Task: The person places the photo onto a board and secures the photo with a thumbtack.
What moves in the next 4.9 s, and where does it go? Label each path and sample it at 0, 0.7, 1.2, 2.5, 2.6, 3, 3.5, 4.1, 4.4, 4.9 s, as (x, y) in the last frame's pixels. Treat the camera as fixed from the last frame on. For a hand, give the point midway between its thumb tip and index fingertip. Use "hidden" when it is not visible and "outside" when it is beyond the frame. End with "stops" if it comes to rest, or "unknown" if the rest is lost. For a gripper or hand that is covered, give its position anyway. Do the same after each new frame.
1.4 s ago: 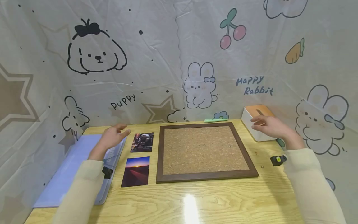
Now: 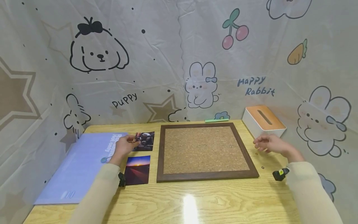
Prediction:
car interior photo: (143, 141) (144, 141) (143, 142) (141, 139) (141, 138) (146, 136) (157, 138) (168, 143) (174, 146) (179, 150)
small metal thumbtack: (257, 154) (256, 153) (257, 153) (253, 149) (251, 148) (246, 144) (237, 140) (223, 137) (213, 137) (200, 138)
left hand: (138, 138) (139, 141) (139, 142) (136, 137) (135, 137) (139, 136) (149, 138) (159, 142) (165, 144) (172, 148)
right hand: (253, 143) (253, 150) (254, 151) (251, 146) (249, 145) (244, 142) (236, 139) (221, 135) (211, 136) (199, 137)

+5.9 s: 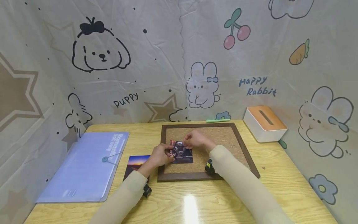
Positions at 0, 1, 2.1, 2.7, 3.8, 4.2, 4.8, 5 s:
left hand: (174, 152) (174, 153) (173, 151) (164, 145) (141, 150) (137, 157) (134, 162) (133, 164)
right hand: (184, 143) (182, 142) (191, 138) (203, 138) (229, 143) (238, 147) (250, 155) (253, 157)

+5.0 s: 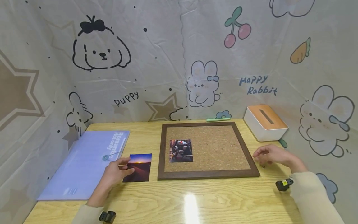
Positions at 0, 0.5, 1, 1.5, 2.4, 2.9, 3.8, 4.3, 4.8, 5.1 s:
sunset photo: (138, 168) (138, 168) (138, 168) (139, 168) (140, 164) (142, 159) (166, 148) (181, 146) (197, 146) (202, 146)
small metal thumbtack: (264, 166) (264, 166) (263, 166) (264, 166) (265, 165) (261, 156) (247, 144) (239, 138) (230, 135) (225, 134)
left hand: (134, 163) (134, 163) (134, 166) (134, 167) (133, 164) (135, 157) (157, 145) (173, 143) (188, 143) (194, 144)
right hand: (253, 156) (258, 159) (259, 161) (258, 161) (262, 166) (260, 156) (247, 143) (238, 138) (229, 134) (224, 133)

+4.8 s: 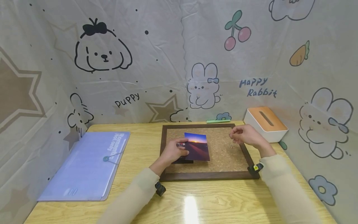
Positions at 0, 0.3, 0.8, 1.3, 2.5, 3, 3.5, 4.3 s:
sunset photo: (197, 147) (203, 147) (211, 149) (215, 151) stops
small metal thumbtack: (230, 136) (225, 136) (222, 136) (219, 139) (216, 142) stops
left hand: (188, 145) (195, 145) (203, 146) (206, 149) (206, 150) (206, 150) (206, 151) (203, 148)
right hand: (229, 136) (224, 135) (221, 135) (219, 137) (214, 141) stops

